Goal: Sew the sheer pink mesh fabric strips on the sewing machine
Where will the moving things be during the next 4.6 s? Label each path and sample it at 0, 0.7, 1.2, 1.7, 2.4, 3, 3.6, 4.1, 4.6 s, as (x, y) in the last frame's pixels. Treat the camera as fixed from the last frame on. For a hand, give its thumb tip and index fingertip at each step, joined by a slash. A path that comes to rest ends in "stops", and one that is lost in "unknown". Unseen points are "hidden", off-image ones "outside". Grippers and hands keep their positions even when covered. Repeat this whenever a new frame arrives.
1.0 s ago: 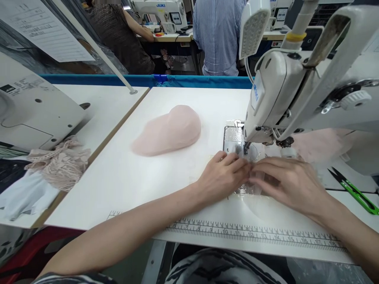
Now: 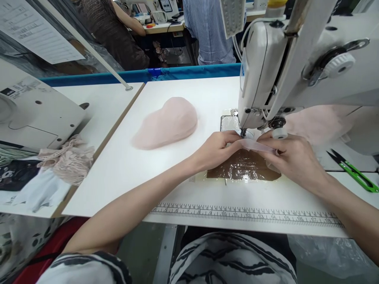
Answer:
sheer pink mesh piece: (251, 144) (250, 154) (246, 156) (245, 154) (242, 147) (241, 143) stops
left hand: (245, 140)/(248, 151) (247, 158)/(247, 164) (237, 171)/(247, 162) (237, 165)/(246, 158) (238, 158)/(244, 151) (238, 156)/(243, 150) (238, 154)/(243, 147) (238, 152)/(243, 143) (238, 152)/(241, 143)
right hand: (256, 147)/(253, 152) (249, 159)/(251, 161) (258, 160)/(248, 165) (257, 157)/(249, 160) (252, 154)/(245, 150) (250, 153)/(245, 150) (249, 151)/(244, 148) (249, 150)/(246, 144) (247, 151)/(246, 142)

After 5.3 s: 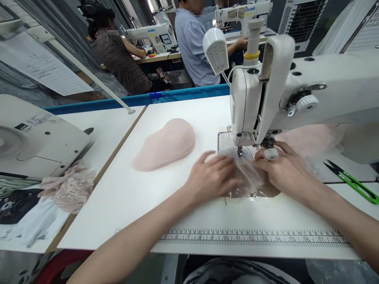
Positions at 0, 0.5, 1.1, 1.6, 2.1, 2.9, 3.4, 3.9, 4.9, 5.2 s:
sheer pink mesh piece: (246, 170) (243, 167) (244, 168) (245, 167) (238, 165) (238, 162) (238, 156) (240, 160) (246, 157) (245, 157)
left hand: (241, 179)/(236, 164) (245, 176)/(244, 163) (250, 183)/(243, 161) (249, 182)/(243, 161) (242, 191)/(240, 174) (237, 182)/(243, 170) (233, 170)/(241, 164) (234, 176)/(244, 169) (246, 160)/(243, 161) (242, 167)/(243, 168)
right hand: (272, 163)/(255, 165) (265, 169)/(247, 165) (261, 168)/(246, 153) (261, 165)/(246, 153) (253, 174)/(244, 175) (252, 175)/(246, 176) (253, 167)/(243, 166) (250, 173)/(246, 174) (251, 158)/(250, 158) (251, 166)/(246, 166)

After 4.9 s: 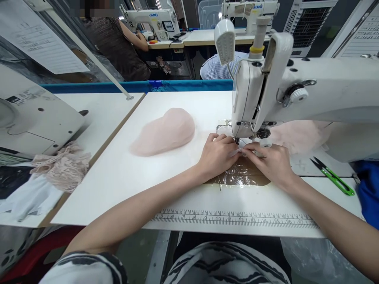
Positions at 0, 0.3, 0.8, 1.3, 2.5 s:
sheer pink mesh piece: (242, 148) (241, 148) (232, 151) (232, 150) (231, 147)
left hand: (241, 152)/(238, 153) (237, 157)/(238, 159) (231, 171)/(238, 163) (230, 169)/(239, 162) (233, 166)/(235, 156)
right hand: (246, 149)/(245, 150) (246, 157)/(241, 157) (242, 168)/(238, 168) (242, 168)/(237, 167) (240, 159)/(238, 154)

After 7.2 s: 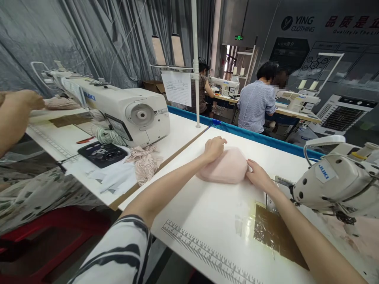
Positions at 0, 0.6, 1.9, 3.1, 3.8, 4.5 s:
sheer pink mesh piece: hidden hidden (361, 224) outside outside (298, 263)
left hand: (229, 146)/(228, 143) (238, 146)/(236, 142) (302, 268)/(319, 270) outside (330, 251)/(307, 265) (307, 212)/(291, 233)
right hand: (250, 174)/(243, 162) (259, 178)/(249, 165) outside/(369, 234) (366, 272)/outside outside outside

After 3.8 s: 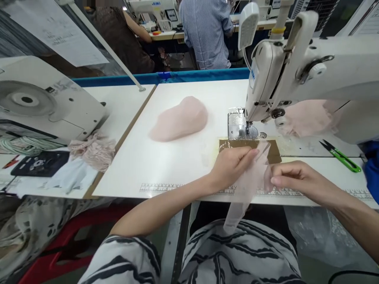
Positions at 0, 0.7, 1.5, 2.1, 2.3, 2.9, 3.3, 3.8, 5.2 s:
sheer pink mesh piece: (250, 183) (235, 168) (234, 161) (242, 185) (245, 195) (260, 203) (264, 210) (266, 217) (252, 167)
left hand: (257, 149)/(243, 166) (237, 128)/(230, 151) (232, 128)/(226, 151) (249, 154)/(238, 176) (253, 158)/(241, 182) (262, 168)/(243, 188) (264, 191)/(266, 184) (269, 179)/(262, 180) (250, 142)/(245, 146)
right hand: (270, 180)/(274, 192) (243, 194)/(243, 200) (293, 197)/(284, 188) (272, 184)/(263, 181) (290, 185)/(273, 151) (281, 180)/(279, 184) (258, 184)/(269, 194) (263, 188)/(265, 198) (251, 143)/(251, 146)

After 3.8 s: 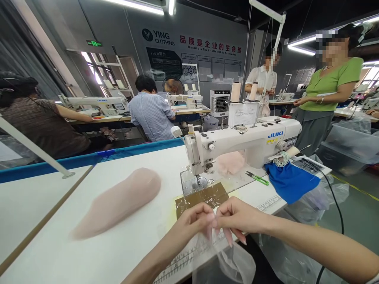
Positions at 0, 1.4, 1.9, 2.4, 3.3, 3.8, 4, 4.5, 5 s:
sheer pink mesh piece: (221, 254) (209, 215) (204, 214) (206, 216) (206, 218) (206, 220) (205, 221) (207, 232) (209, 217)
left hand: (214, 217)/(214, 222) (202, 193)/(199, 198) (199, 195)/(199, 198) (200, 197)/(202, 197) (202, 196)/(203, 194) (204, 197)/(201, 197) (203, 197)/(203, 190) (209, 208)/(207, 213) (198, 200)/(200, 194)
right hand: (210, 225)/(219, 237) (202, 193)/(205, 196) (206, 193)/(202, 195) (207, 194)/(203, 191) (208, 197)/(203, 194) (209, 197)/(205, 196) (210, 200)/(208, 203) (209, 203)/(211, 207) (205, 194)/(205, 197)

